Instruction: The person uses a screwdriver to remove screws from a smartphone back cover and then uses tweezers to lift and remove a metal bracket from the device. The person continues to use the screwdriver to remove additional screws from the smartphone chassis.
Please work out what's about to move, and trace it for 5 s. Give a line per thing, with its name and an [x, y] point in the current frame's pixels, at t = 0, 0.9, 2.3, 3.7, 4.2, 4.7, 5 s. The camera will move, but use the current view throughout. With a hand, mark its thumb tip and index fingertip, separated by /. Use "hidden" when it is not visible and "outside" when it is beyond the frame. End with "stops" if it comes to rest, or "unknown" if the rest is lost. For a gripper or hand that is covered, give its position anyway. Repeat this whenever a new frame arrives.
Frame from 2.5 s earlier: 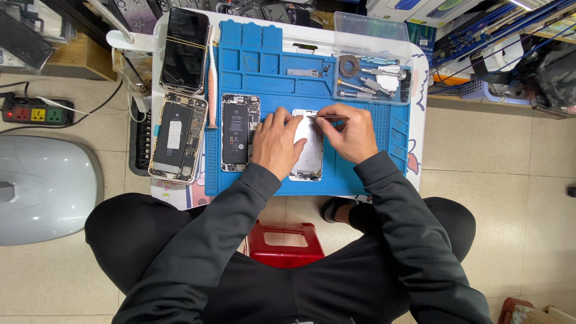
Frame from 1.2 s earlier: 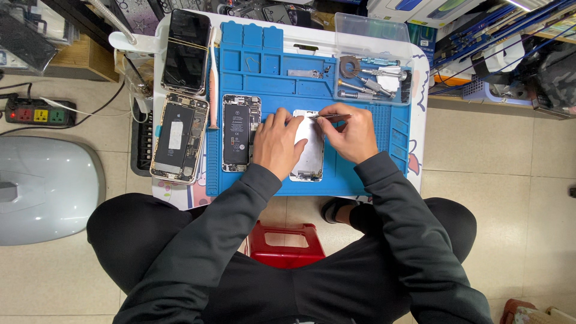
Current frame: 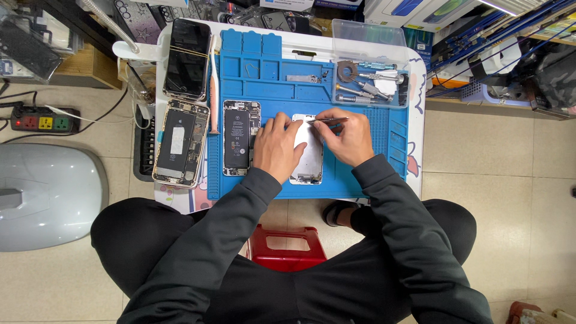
metal tweezers: [328, 121] [446, 151] [452, 147] [376, 122] stops
silver precision screwdriver: [371, 89] [371, 89] [371, 89] [371, 89] [370, 87] [378, 99] [350, 113]
left hand: [303, 144]/[298, 124] [305, 146]/[299, 125] [305, 147]/[299, 126] [312, 147]/[304, 124] [314, 152]/[307, 126] stops
right hand: [318, 122]/[318, 119] [418, 152]/[416, 146] [409, 142]/[410, 133] [382, 92]/[381, 91] [376, 93]/[378, 87] [364, 101]/[366, 93] [343, 117]/[345, 111]

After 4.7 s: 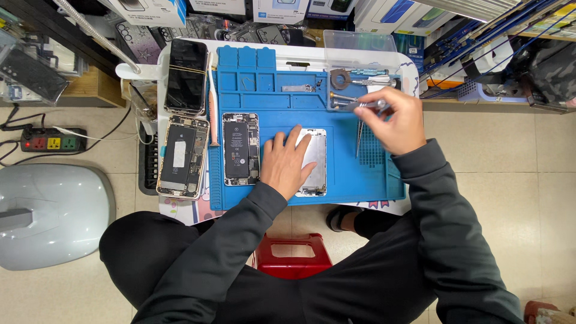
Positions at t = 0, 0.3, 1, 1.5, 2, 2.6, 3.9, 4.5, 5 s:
silver precision screwdriver: [371, 105] [345, 120] [329, 123] [328, 123] [327, 125] [328, 124] [328, 124] [325, 126] [324, 126]
right hand: [357, 108]/[359, 100] [338, 124]/[340, 119] [320, 126]/[322, 123] [319, 127]/[321, 123] [317, 126]/[323, 123] [318, 127]/[322, 124] [317, 127]/[323, 102] [318, 124]/[316, 121] [327, 121]/[322, 116]

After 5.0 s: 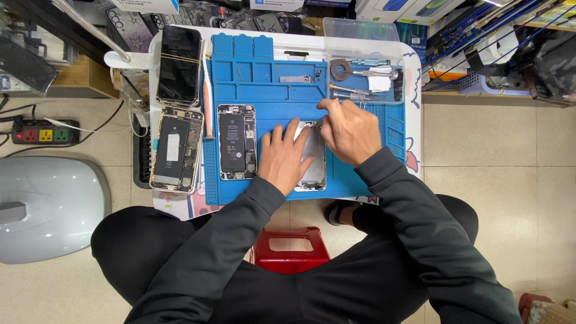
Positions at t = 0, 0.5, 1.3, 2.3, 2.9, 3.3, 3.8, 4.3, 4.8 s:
metal tweezers: [363, 106] [363, 106] [363, 106] [363, 106] [363, 106] [363, 106] [360, 130] [359, 124] [338, 124]
silver precision screwdriver: [323, 119] [324, 119] [323, 119] [350, 98] [370, 81] [370, 85] stops
right hand: [327, 114]/[322, 108] [328, 114]/[324, 106] [327, 114]/[324, 108] [342, 99]/[347, 94] [371, 88]/[373, 78] [373, 89]/[370, 86] [369, 121]/[362, 117] [350, 126]/[348, 123] [325, 127]/[325, 123]

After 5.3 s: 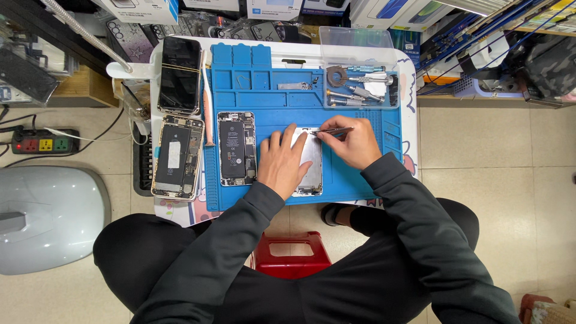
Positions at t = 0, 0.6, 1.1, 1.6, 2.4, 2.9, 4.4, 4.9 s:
metal tweezers: [334, 131] [333, 132] [336, 128] [365, 123] [415, 129] [418, 122] [353, 137] [354, 142]
left hand: [310, 161]/[304, 135] [310, 162]/[303, 136] [308, 160]/[301, 135] [301, 145]/[297, 133] [304, 155]/[299, 134] [304, 155]/[299, 134] [313, 174]/[302, 138] [316, 172]/[303, 137]
right hand: [322, 133]/[322, 129] [321, 133]/[320, 130] [320, 131]/[319, 129] [340, 127]/[342, 123] [397, 141]/[406, 148] [401, 134]/[409, 142] [352, 144]/[350, 130] [368, 118]/[365, 98]

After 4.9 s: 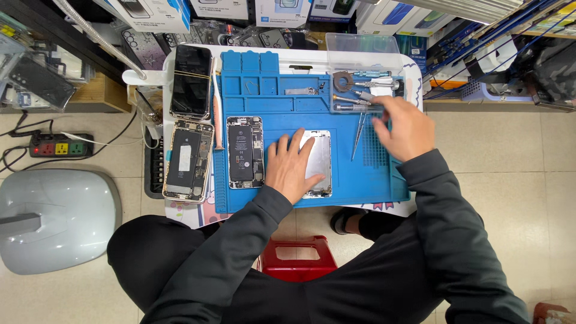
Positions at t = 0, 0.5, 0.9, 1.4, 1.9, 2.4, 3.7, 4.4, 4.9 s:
silver precision screwdriver: [365, 95] [370, 95] [379, 89] [352, 124] [343, 117] [342, 115] [328, 120] [324, 123] [318, 129]
right hand: [375, 122]/[372, 103] [369, 98]/[370, 92] [376, 94]/[380, 85] [344, 128]/[344, 122] [340, 125]/[341, 124] [331, 120]/[331, 115] [322, 127]/[321, 119] [319, 130]/[320, 107] [322, 131]/[313, 118]

